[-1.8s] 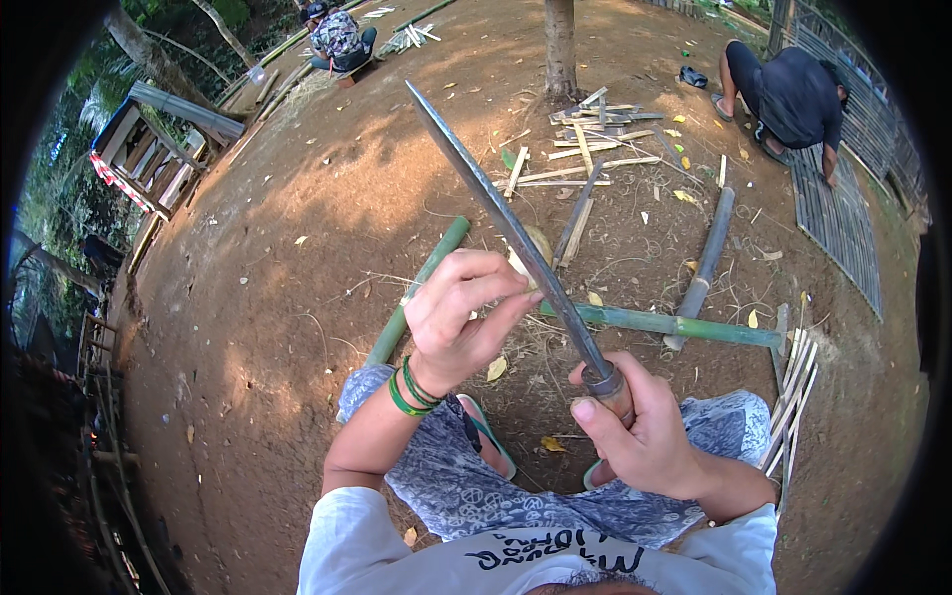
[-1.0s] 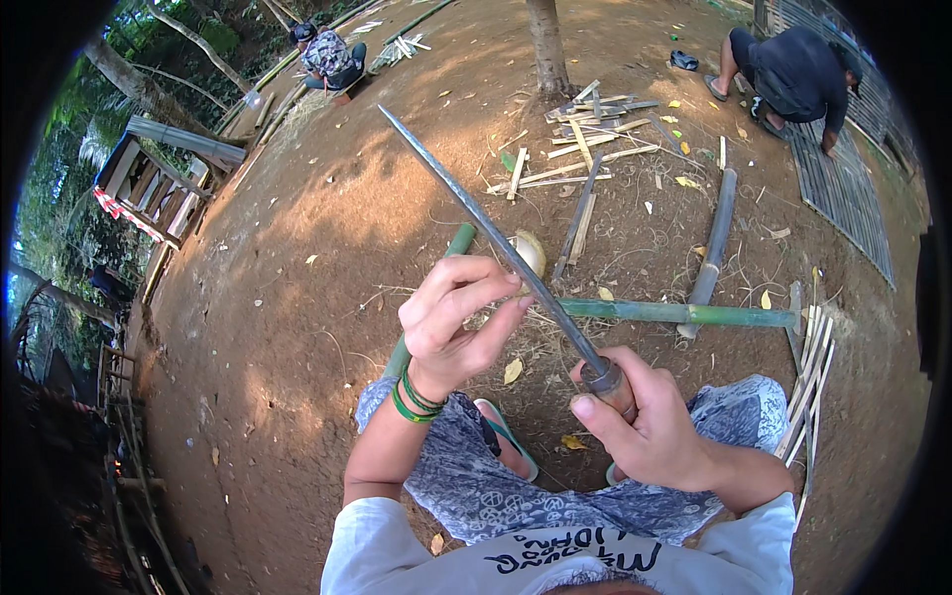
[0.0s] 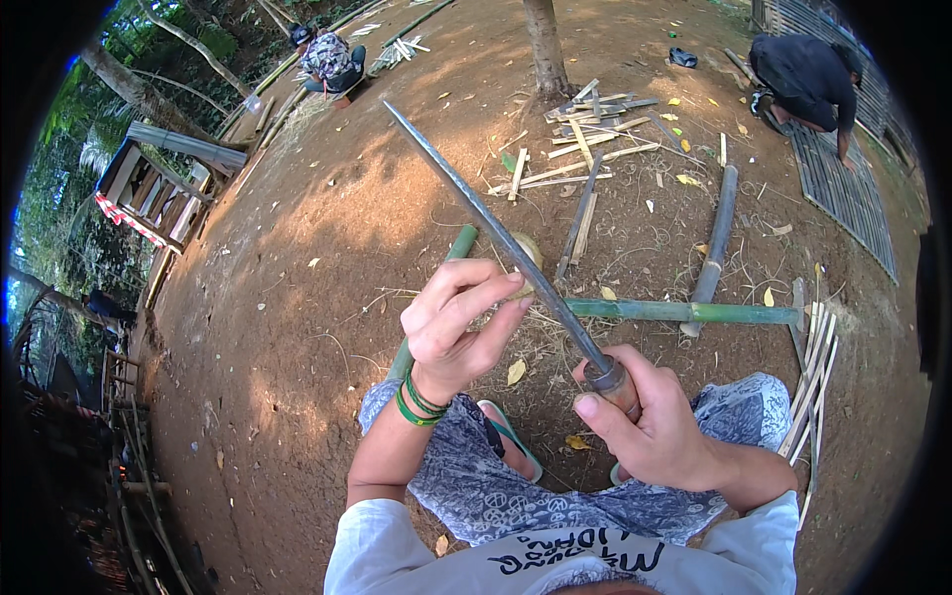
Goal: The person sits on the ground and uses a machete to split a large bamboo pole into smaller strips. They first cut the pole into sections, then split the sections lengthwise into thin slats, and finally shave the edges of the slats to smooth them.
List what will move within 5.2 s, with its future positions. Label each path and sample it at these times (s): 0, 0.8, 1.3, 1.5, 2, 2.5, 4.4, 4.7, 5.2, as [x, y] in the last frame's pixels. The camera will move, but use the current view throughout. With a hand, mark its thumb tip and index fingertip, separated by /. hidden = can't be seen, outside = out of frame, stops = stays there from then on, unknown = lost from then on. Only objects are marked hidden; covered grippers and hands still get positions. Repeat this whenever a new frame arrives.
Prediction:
machete with wooden handle: [528, 268] [528, 270] [528, 271] [527, 270] [521, 270] [554, 271] [508, 240] [514, 238] [532, 222]
narrow bamboo slat: [521, 290] [522, 291] [522, 291] [523, 291] [518, 292] [552, 293] [472, 231] [462, 214] [476, 196]
wide split bamboo piece: [527, 248] [527, 249] [528, 250] [528, 250] [524, 251] [546, 243] [496, 170] [482, 154] [538, 128]
left hand: [524, 297]/[514, 277] [521, 299]/[511, 279] [528, 300]/[516, 279] [528, 300]/[517, 279] [526, 297]/[514, 276] [549, 305]/[543, 282] [471, 221]/[451, 210] [447, 190]/[435, 186] [480, 165]/[462, 163]
right hand: [582, 403]/[586, 373] [578, 409]/[587, 378] [581, 406]/[583, 378] [580, 411]/[586, 381] [583, 397]/[585, 378] [598, 400]/[614, 386] [523, 287]/[545, 298] [528, 277]/[538, 284] [540, 271]/[560, 264]

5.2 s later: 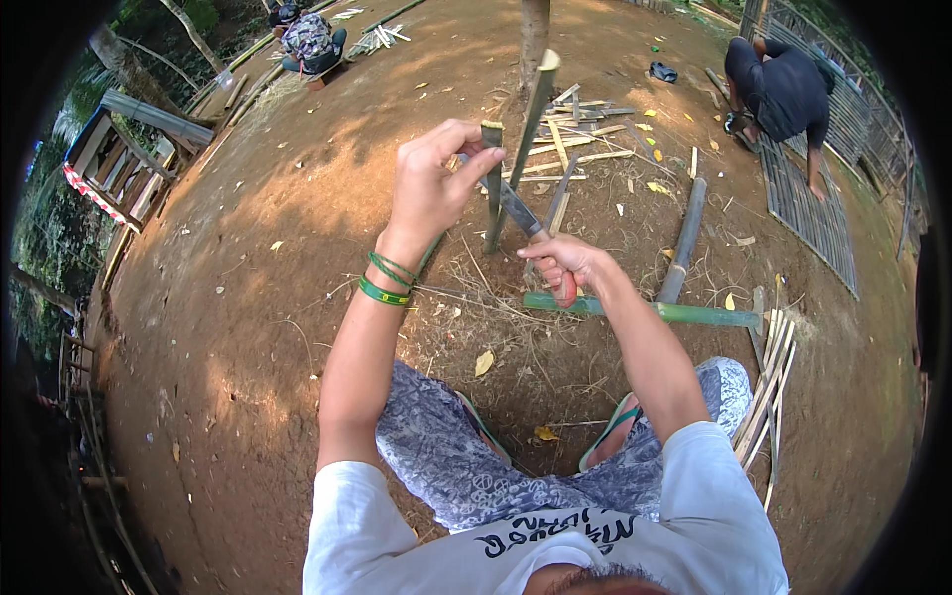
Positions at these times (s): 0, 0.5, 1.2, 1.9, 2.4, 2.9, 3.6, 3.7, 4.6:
machete with wooden handle: [521, 214] [511, 240] [497, 258] [522, 220] [580, 242] [553, 282] [553, 291] [552, 294] [538, 321]
narrow bamboo slat: [492, 181] [502, 187] [466, 180] [430, 181] [470, 193] [469, 206] [474, 219] [478, 228] [343, 302]
wide split bamboo piece: [531, 126] [530, 118] [507, 139] [554, 274] stops
left hand: [500, 153]/[482, 149] [510, 158]/[489, 151] [472, 165]/[456, 157] [394, 155]/[385, 159] [424, 160]/[416, 163] [423, 177]/[420, 174] [430, 192]/[427, 183] [437, 203]/[434, 193] [184, 286]/[181, 264]
right hand: [524, 261]/[544, 256] [511, 267]/[514, 269] [502, 286]/[505, 289] [532, 250]/[545, 253] [572, 270]/[579, 283] [549, 316]/[555, 325] [561, 317]/[566, 323] [560, 319]/[563, 327] [552, 347]/[557, 350]

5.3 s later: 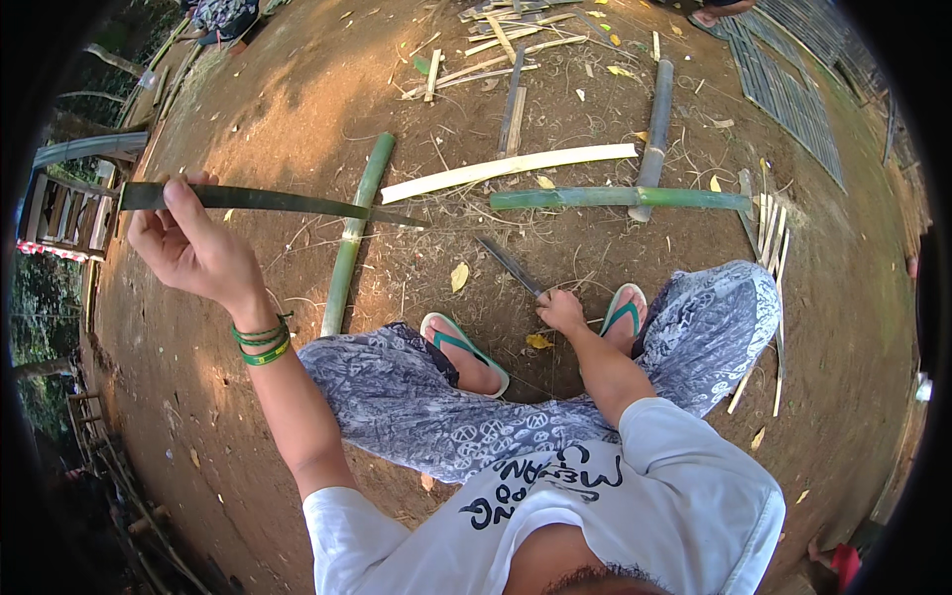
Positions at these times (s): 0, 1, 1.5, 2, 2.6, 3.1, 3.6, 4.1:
machete with wooden handle: [516, 271] [440, 232] [505, 239] [602, 204] [633, 167] [445, 256] [441, 355] [434, 410]
narrow bamboo slat: [290, 202] [293, 250] [329, 296] [345, 286] [312, 314] [439, 400] [500, 424] [514, 427]
left hand: [172, 187]/[163, 184] [117, 325]/[194, 288] [171, 357]/[243, 327] [177, 359]/[227, 328] [155, 441]/[204, 387] [425, 443]/[429, 362] [505, 449]/[488, 385] [532, 458]/[504, 391]
right hand: [540, 309]/[549, 304] [469, 286]/[472, 296] [523, 265]/[510, 304] [612, 219]/[571, 227] [669, 264]/[598, 296] [630, 470]/[584, 462] [609, 501]/[584, 489] [586, 511]/[582, 455]

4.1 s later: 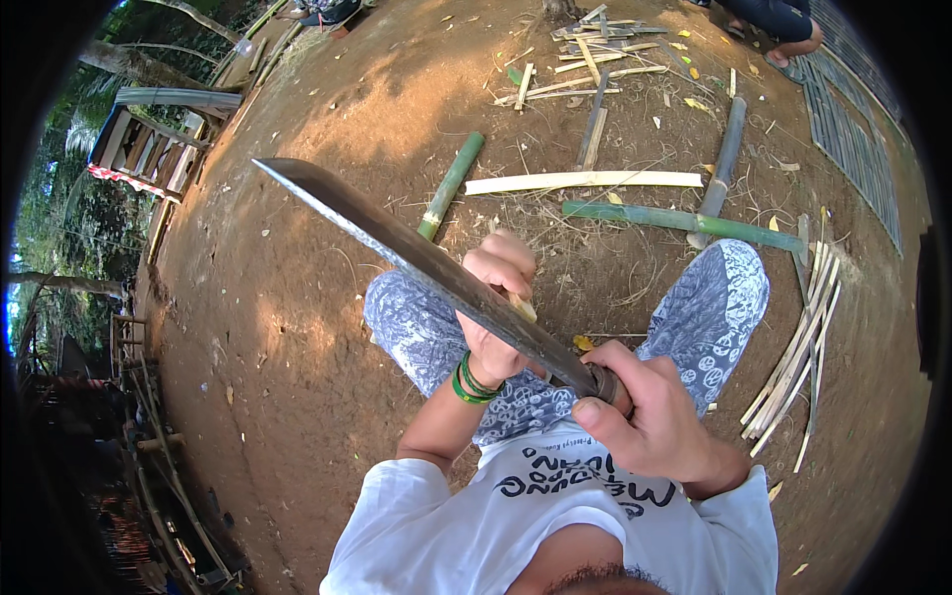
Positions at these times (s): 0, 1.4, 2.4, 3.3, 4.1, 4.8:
machete with wooden handle: [469, 297] [578, 287] [565, 180] [613, 147] [551, 151] [583, 158]
narrow bamboo slat: [521, 308] hidden [529, 227] [555, 226] [560, 215] [418, 207]
left hand: [527, 321]/[521, 291] [646, 106]/outside unknown
right hand: [569, 410]/[578, 372] [625, 351]/[629, 378] [635, 265]/[626, 323] [630, 272]/[621, 256] [601, 257]/[603, 206] [596, 244]/[575, 237]

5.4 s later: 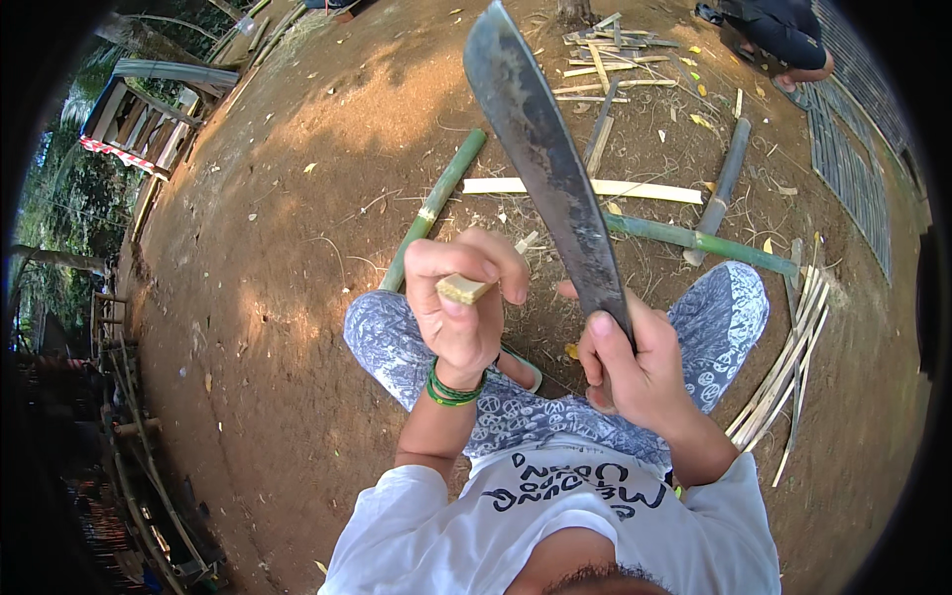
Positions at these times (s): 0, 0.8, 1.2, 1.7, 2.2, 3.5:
machete with wooden handle: [568, 208] [580, 169] [482, 308] [481, 324] [533, 283] [554, 267]
narrow bamboo slat: [476, 283] [467, 276] [519, 304] [511, 293] [508, 290] [508, 275]
left hand: [443, 312]/[473, 269] [427, 306]/[486, 262] [451, 382]/[447, 356] [425, 414]/[433, 385] [428, 426]/[431, 393] [400, 407]/[405, 375]
right hand: [591, 318]/[565, 295] [628, 289]/[574, 280] [542, 379]/[551, 341] [541, 354]/[543, 346] [559, 317]/[574, 328] [583, 279]/[596, 281]

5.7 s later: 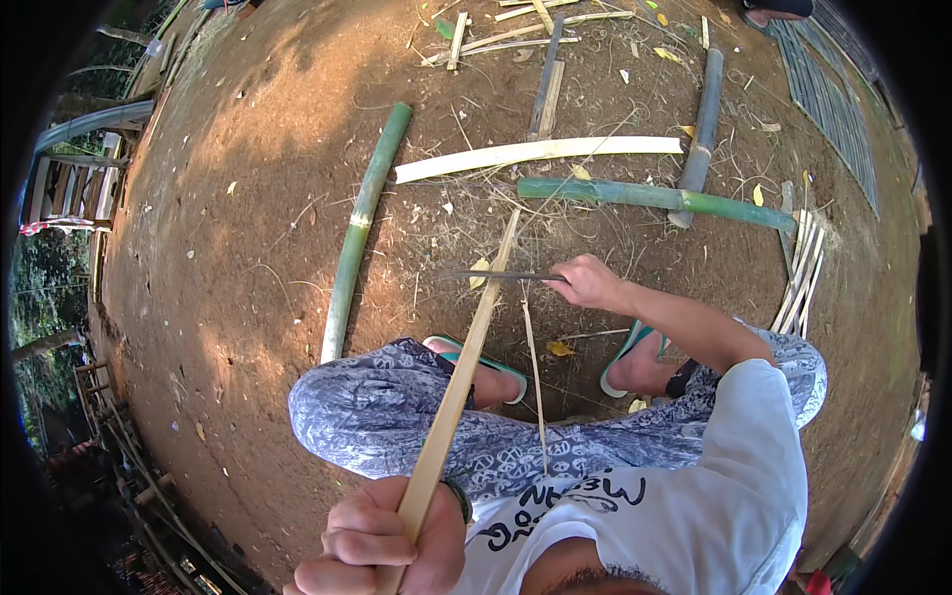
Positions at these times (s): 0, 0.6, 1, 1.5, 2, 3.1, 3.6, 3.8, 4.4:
machete with wooden handle: [518, 275] [531, 229] [551, 219] [487, 195] [404, 420] [473, 498] [563, 482] [599, 487] [633, 468]
narrow bamboo slat: [467, 364] [468, 352] [469, 379] [368, 481] outside [620, 579] [670, 567] outside outside
left hand: outside outside outside [234, 587]/[230, 499] [405, 587]/[391, 557] [530, 565]/[501, 567] [618, 561]/[587, 562] outside unknown
right hand: [547, 280]/[560, 280] [558, 240]/[573, 241] [577, 237]/[589, 241] [504, 237]/[519, 261] [562, 563]/[562, 536] [601, 552]/[622, 531] [639, 551]/[652, 536] [653, 555]/[668, 543] [652, 518]/[661, 513]

